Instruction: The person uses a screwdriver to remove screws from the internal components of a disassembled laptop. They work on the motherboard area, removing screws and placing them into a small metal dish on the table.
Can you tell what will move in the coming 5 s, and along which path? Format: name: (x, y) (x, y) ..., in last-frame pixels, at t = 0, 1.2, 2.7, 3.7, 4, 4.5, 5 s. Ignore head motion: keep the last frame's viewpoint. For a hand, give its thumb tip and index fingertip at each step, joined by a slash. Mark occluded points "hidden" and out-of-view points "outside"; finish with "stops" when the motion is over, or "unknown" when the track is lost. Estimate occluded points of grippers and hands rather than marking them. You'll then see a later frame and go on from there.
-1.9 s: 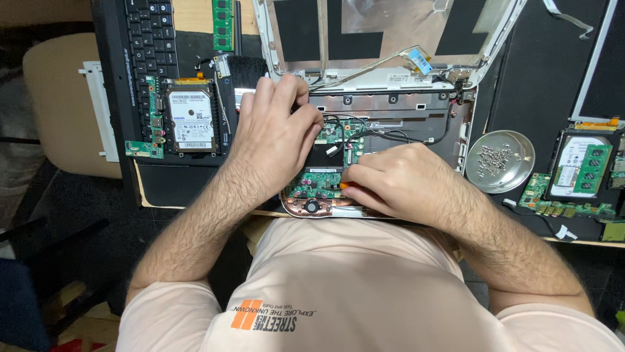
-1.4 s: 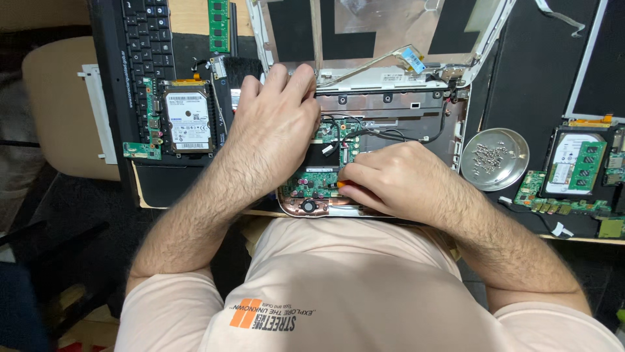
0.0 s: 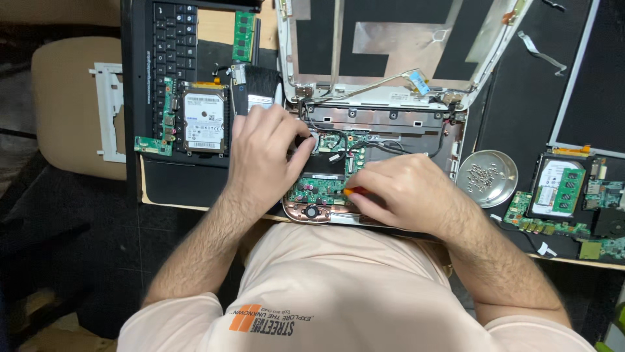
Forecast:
orange and red screwdriver: (353, 192) (356, 161) (353, 155) (347, 157) (346, 159) (346, 166) (338, 175)
short black cable with white connector: (338, 133) (330, 133) (319, 130) stops
left hand: (312, 140)/(303, 137) (326, 144)/(320, 144) (318, 147)/(310, 143) (308, 147)/(306, 146) (311, 147)/(312, 146) (309, 151)/(313, 143) (307, 156)/(307, 148)
right hand: (349, 195)/(356, 192) (350, 146)/(342, 146) (336, 145)/(339, 144) (339, 140)/(336, 140) (338, 141)/(338, 140) (336, 150)/(330, 145) (336, 161)/(331, 150)

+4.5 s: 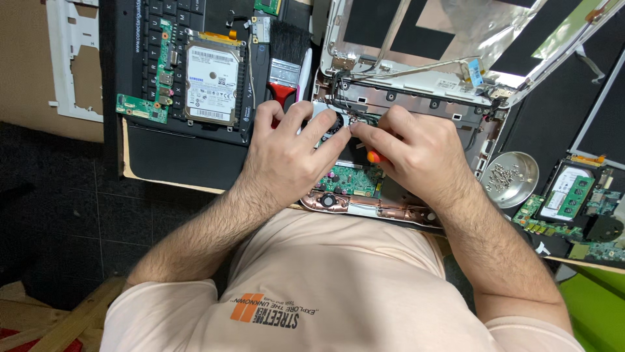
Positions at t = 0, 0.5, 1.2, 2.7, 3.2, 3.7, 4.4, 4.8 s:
orange and red screwdriver: (375, 156) (364, 165) (377, 164) (366, 160) (393, 151) (387, 140) (387, 138) (392, 137)
left hand: (341, 136)/(347, 128) (338, 142)/(340, 133) (357, 144)/(342, 143) (345, 132)/(332, 142) (334, 112)/(336, 106) (346, 102)/(336, 98) stops
right hand: (364, 137)/(361, 131) (363, 150)/(360, 137) (370, 153)/(374, 148) (362, 141)/(365, 137) (379, 126)/(380, 117) (388, 119)/(387, 119) (392, 116)/(376, 99) (398, 129)/(382, 109)

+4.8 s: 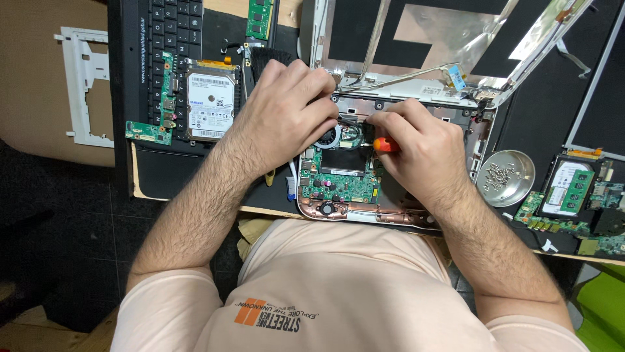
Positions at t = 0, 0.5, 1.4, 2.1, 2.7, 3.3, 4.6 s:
orange and red screwdriver: (384, 145) (372, 147) (370, 150) (373, 154) (366, 148) stops
left hand: (338, 115)/(325, 110) (336, 127)/(325, 106) (324, 99)/(311, 83) (321, 94)/(320, 78) (319, 111)/(323, 99) (327, 112)/(325, 107) (321, 113)/(305, 42)
right hand: (389, 136)/(372, 118) (377, 137)/(361, 121) (382, 139)/(359, 122) (366, 144)/(356, 127) (364, 138)/(355, 126) (364, 138)/(353, 118) (364, 139)/(351, 125)

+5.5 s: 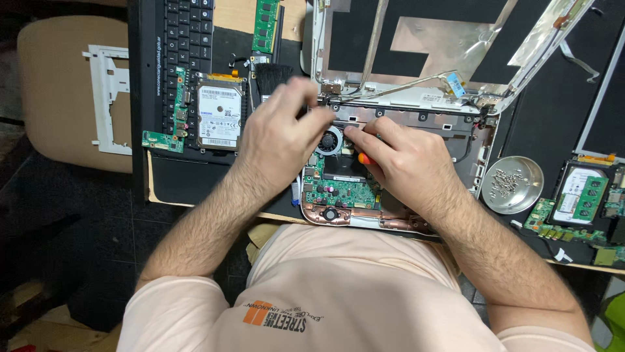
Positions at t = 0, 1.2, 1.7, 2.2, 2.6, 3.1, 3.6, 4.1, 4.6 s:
orange and red screwdriver: (365, 158) (366, 159) (365, 161) (367, 162) (365, 163) (366, 161) (368, 162) (365, 162) (388, 155)
short black cable with white connector: (343, 123) (343, 124) (343, 125) (348, 126) (348, 126) (347, 126) (345, 126) (346, 128) (353, 134)
left hand: (326, 116)/(324, 114) (334, 145)/(334, 124) (337, 153)/(340, 137) (341, 155)/(348, 142) (341, 160)/(348, 141) (353, 160)/(335, 116) (354, 162)/(330, 116) (359, 176)/(333, 123) (358, 165)/(334, 113)
right hand: (369, 147)/(350, 131) (363, 148)/(354, 135) (363, 151)/(355, 136) (364, 157)/(361, 142) (367, 163)/(360, 140) (365, 157)/(360, 141) (365, 159)/(361, 141) (366, 159)/(361, 142) (377, 153)/(372, 136)

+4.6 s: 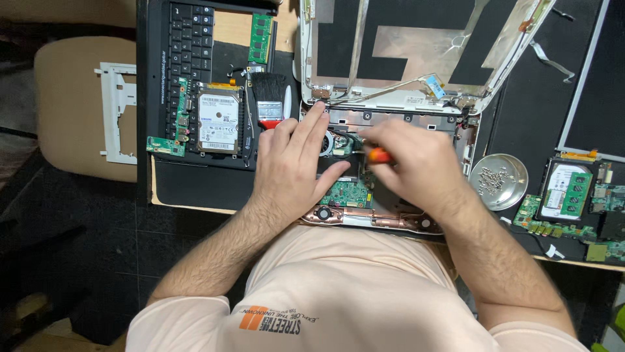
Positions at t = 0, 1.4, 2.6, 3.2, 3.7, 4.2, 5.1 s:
orange and red screwdriver: (377, 154) (391, 171) (397, 148) (397, 154) (392, 153) (387, 149) (385, 144)
long black cable bundle: hidden (386, 138) (379, 141) (383, 139) (378, 143) (371, 143) (370, 139)
left hand: (349, 164)/(324, 115) (335, 166)/(325, 147) (368, 143)/(365, 141) (371, 146)/(364, 145) (370, 147)/(359, 147) (371, 147)/(358, 144) (365, 143)/(358, 137)
right hand: (367, 153)/(361, 137) (376, 173)/(373, 161) (391, 148)/(386, 141) (392, 157)/(386, 132) (388, 158)/(380, 136) (380, 149)/(376, 139) (377, 148)/(381, 137)

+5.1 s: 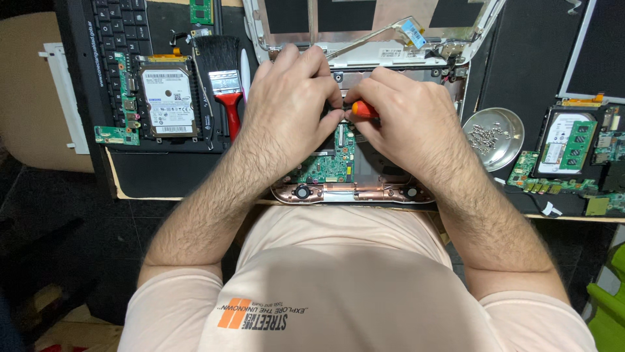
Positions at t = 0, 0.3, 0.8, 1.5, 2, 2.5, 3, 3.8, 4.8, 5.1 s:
orange and red screwdriver: (362, 110) (397, 99) (379, 125) (367, 117) (389, 114) (443, 139) (450, 155) (499, 200) (366, 194) (392, 141)
long black cable bundle: (347, 106) (366, 104) (363, 107) (356, 106) (368, 105) (398, 117) stops
left hand: (340, 110)/(331, 105) (338, 109)/(331, 105) (345, 139)/(340, 118) (351, 138)/(332, 120) (345, 142)/(333, 122) (299, 170)/(295, 168) (265, 189)/(267, 186) (286, 205)/(285, 189) (362, 199)/(365, 185) (323, 196)/(322, 189)
right hand: (353, 116)/(357, 102) (383, 95)/(386, 86) (375, 125)/(368, 109) (369, 118)/(383, 112) (388, 114)/(386, 102) (427, 150)/(420, 113) (429, 158)/(423, 146) (497, 209)/(472, 188) (380, 196)/(373, 180) (403, 145)/(398, 138)

